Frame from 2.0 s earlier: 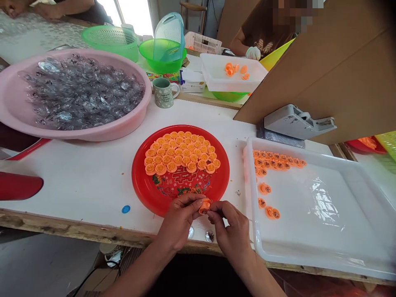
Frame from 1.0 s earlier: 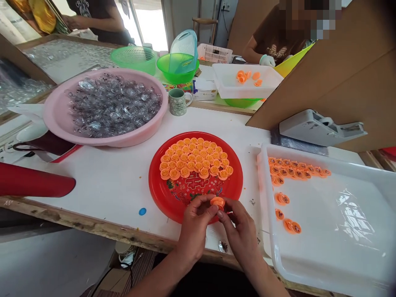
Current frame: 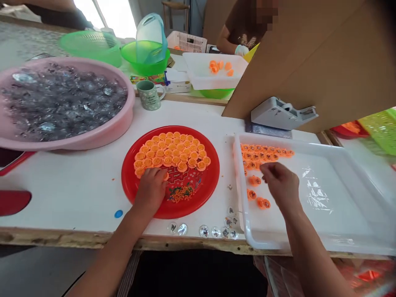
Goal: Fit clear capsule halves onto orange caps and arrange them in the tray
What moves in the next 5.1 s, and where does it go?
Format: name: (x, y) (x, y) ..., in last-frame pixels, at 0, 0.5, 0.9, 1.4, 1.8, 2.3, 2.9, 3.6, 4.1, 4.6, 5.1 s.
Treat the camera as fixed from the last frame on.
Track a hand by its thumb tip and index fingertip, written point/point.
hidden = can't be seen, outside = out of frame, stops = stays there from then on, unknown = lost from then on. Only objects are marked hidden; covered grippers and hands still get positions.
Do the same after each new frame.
orange cap: (165, 176) (170, 189) (171, 190) (174, 193) (176, 191) (173, 192) (174, 193) (175, 192) (183, 194) (189, 198) (190, 194)
clear capsule half: (216, 233) (202, 232) (202, 231) hidden hidden hidden hidden hidden (184, 194) (188, 198) hidden
left hand: (165, 178)/(170, 173) (173, 194)/(174, 183) (177, 190)/(173, 192) (180, 182)/(180, 186) (176, 182)/(182, 182) (173, 184)/(178, 183) (174, 183)/(178, 180) (176, 186)/(177, 184) (182, 190)/(187, 186) (189, 192)/(195, 188) (190, 198)/(192, 188)
right hand: (257, 172)/(255, 172) (211, 232)/(205, 235) (211, 234)/(206, 240) (188, 215)/(180, 197) (188, 214)/(176, 195) (190, 212)/(179, 192) (191, 212)/(181, 190) (196, 208)/(187, 189) (190, 198)/(186, 193) (195, 196)/(192, 194) (194, 196)/(195, 198)

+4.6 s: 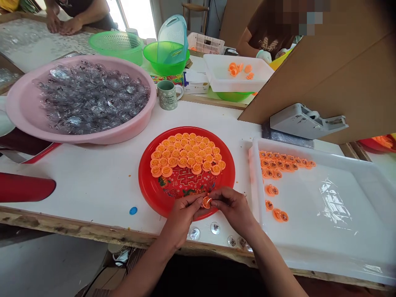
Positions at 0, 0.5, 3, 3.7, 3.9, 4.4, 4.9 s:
orange cap: (207, 202) (207, 199) (291, 178) stops
orange cap: (167, 171) (167, 171) (176, 176) (206, 204) (210, 203) (213, 201) (215, 204)
clear capsule half: hidden hidden (217, 227) (220, 217) (217, 211) (213, 206) hidden
left hand: (210, 197)/(214, 193) (209, 203)/(211, 192) (177, 177)/(173, 174) (209, 209)/(210, 199) (213, 207)/(213, 196) (215, 208)/(216, 201) (213, 209)/(214, 196)

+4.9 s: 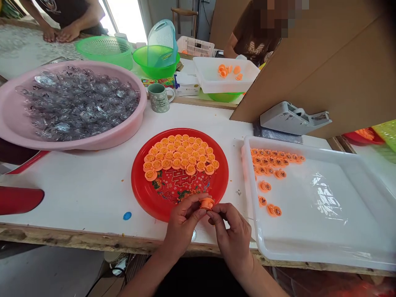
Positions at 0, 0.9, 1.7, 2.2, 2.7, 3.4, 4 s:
orange cap: (207, 203) (206, 201) (286, 170) stops
orange cap: (150, 175) (150, 175) (163, 181) (183, 196) (200, 203) (197, 198) (206, 199)
clear capsule half: (192, 234) (192, 234) (192, 234) (202, 225) (214, 215) (212, 212) (207, 203)
left hand: (205, 208)/(207, 196) (204, 204)/(203, 198) (162, 179)/(158, 181) (187, 196)/(186, 189) (203, 207)/(203, 199) (205, 200)/(203, 190) (209, 205)/(210, 194)
right hand: (214, 212)/(211, 214) (206, 207)/(205, 202) unknown

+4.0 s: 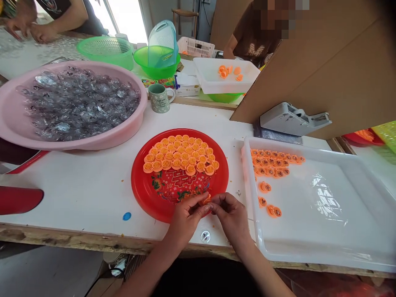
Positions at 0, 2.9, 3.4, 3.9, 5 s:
orange cap: (206, 200) (312, 174) (305, 167) (305, 170) hidden
left hand: (210, 206)/(211, 195) (200, 224)/(202, 222) unknown
right hand: (209, 202)/(212, 203) (243, 226)/(235, 227) (304, 164)/(303, 166) (287, 192)/(283, 193) (226, 220)/(218, 215)

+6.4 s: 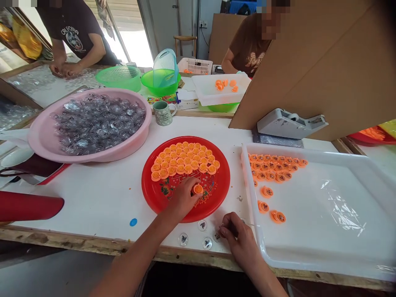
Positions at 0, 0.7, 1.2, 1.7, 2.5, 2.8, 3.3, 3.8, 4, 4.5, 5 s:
orange cap: (198, 190) (209, 216) (212, 209) (213, 217) (222, 199) (300, 174) (296, 172) (290, 174) (293, 174) (300, 172) (296, 172)
clear capsule half: (220, 229) (209, 214) (213, 210) hidden hidden hidden hidden hidden hidden hidden hidden
left hand: (201, 192)/(202, 184) (210, 220)/(219, 216) (214, 218)/(215, 200) (215, 225)/(213, 210) (226, 202)/(223, 195) (228, 188)/(224, 183) (206, 173)/(204, 172) (207, 175)/(207, 174) (209, 175)/(209, 176) (209, 181)/(208, 181) (212, 178)/(211, 179)
right hand: (223, 227)/(224, 230) (214, 212)/(212, 216) (217, 215)/(217, 218) (223, 224)/(218, 227) (228, 207)/(223, 202) (296, 168)/(295, 174) (294, 172)/(295, 171) (284, 179)/(281, 180) (275, 183)/(268, 180) (277, 185)/(260, 178) (283, 178)/(283, 180)

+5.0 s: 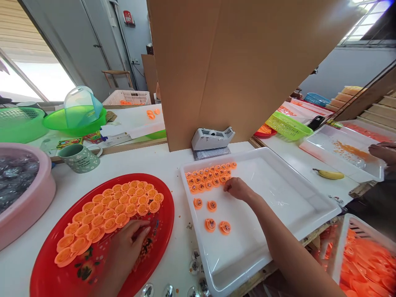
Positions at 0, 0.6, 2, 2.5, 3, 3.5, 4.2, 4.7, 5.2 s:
orange cap: (227, 180) (226, 181) (224, 190) stops
orange cap: (143, 210) (143, 210) (130, 264) (124, 279) (135, 284) (140, 289) (145, 287) (148, 286) (148, 275)
clear capsule half: hidden hidden hidden (153, 296) outside (144, 290) hidden hidden (142, 286)
left hand: (148, 226)/(150, 226) (147, 223)/(148, 224) (126, 274)/(125, 263) (120, 292)/(121, 275) outside/(133, 276) outside/(142, 278) outside/(159, 277) (147, 296)/(157, 277) (141, 291)/(148, 265)
right hand: (223, 189)/(223, 190) (224, 181)/(226, 181) outside outside (152, 294)/(155, 289) (142, 291)/(147, 287) (153, 284)/(140, 295) (152, 281)/(145, 287) (152, 278)/(150, 281)

